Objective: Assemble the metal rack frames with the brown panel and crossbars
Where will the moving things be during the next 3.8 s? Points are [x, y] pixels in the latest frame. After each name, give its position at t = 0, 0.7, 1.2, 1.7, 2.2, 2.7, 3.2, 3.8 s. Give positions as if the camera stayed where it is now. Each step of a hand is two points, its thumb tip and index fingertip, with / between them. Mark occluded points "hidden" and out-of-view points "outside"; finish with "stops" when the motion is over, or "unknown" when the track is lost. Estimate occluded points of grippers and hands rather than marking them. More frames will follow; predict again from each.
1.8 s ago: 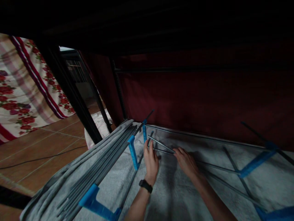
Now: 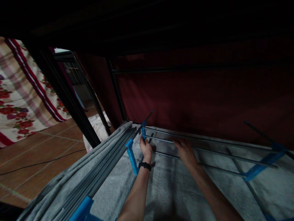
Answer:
gray metal crossbar: [207, 150] [206, 151] [201, 148] [202, 148] [195, 146] [196, 146] [191, 144] [191, 144]
rack side frame with blue brackets: [271, 187] [271, 187] [271, 187] [271, 187] [271, 187] [271, 187] outside hidden
left hand: [146, 139]/[144, 135] [146, 139]/[144, 135] [146, 139]/[144, 134] [147, 140]/[144, 134] [164, 150]/[163, 139] [240, 164]/[246, 156] [263, 165]/[259, 161] [270, 166]/[258, 161]
right hand: [180, 148]/[173, 141] [179, 146]/[171, 141] [176, 145]/[170, 141] [175, 145]/[170, 140] [181, 149]/[175, 139] [269, 181]/[273, 173] [256, 166]/[253, 159] unknown

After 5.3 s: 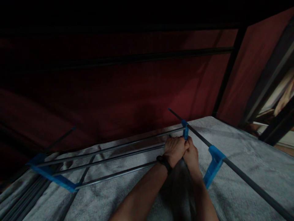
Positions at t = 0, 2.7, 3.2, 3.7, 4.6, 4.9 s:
gray metal crossbar: [129, 154] [136, 157] [122, 158] [122, 157] [123, 158] [126, 155]
rack side frame with blue brackets: [214, 168] [212, 173] [212, 173] [212, 173] [212, 173] [211, 167]
left hand: [187, 143]/[183, 144] [62, 178]/[62, 176] [66, 175]/[60, 180] unknown
right hand: [184, 145]/[182, 141] [163, 142]/[163, 151] [162, 145]/[159, 148] [161, 144]/[159, 147] [185, 149]/[191, 145] [182, 146]/[182, 141]

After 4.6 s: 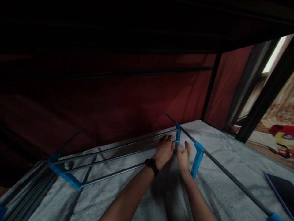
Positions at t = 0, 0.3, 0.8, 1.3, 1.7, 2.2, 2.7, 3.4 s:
gray metal crossbar: [129, 154] [130, 152] [129, 152] [129, 153] [125, 154] [119, 157] [120, 153] [120, 154]
left hand: [173, 144]/[175, 138] [179, 142]/[178, 139] [180, 141]/[177, 140] [178, 140]/[177, 141] [175, 140]/[176, 138] stops
right hand: [178, 147]/[183, 143] [176, 145]/[176, 141] [177, 144]/[175, 141] [177, 141]/[177, 141] [177, 142]/[177, 138] [176, 143]/[176, 137] [175, 142]/[174, 139] [173, 142]/[174, 139]

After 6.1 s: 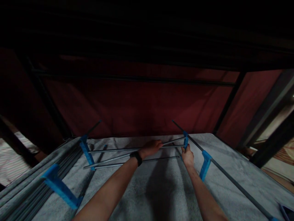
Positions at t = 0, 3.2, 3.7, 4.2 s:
gray metal crossbar: [133, 153] [131, 148] stops
left hand: [163, 144]/[162, 148] [168, 147]/[171, 145] stops

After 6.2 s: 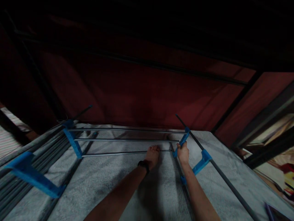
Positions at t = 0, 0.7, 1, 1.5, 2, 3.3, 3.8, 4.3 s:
left hand: [156, 154]/[159, 151] [159, 158]/[164, 155] [159, 159]/[164, 155] [158, 159]/[164, 155] [157, 159]/[164, 155] [172, 144]/[177, 140] stops

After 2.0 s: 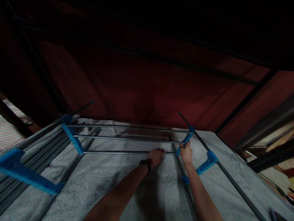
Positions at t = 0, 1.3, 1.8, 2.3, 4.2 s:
left hand: [159, 157]/[166, 154] [176, 143]/[181, 139] stops

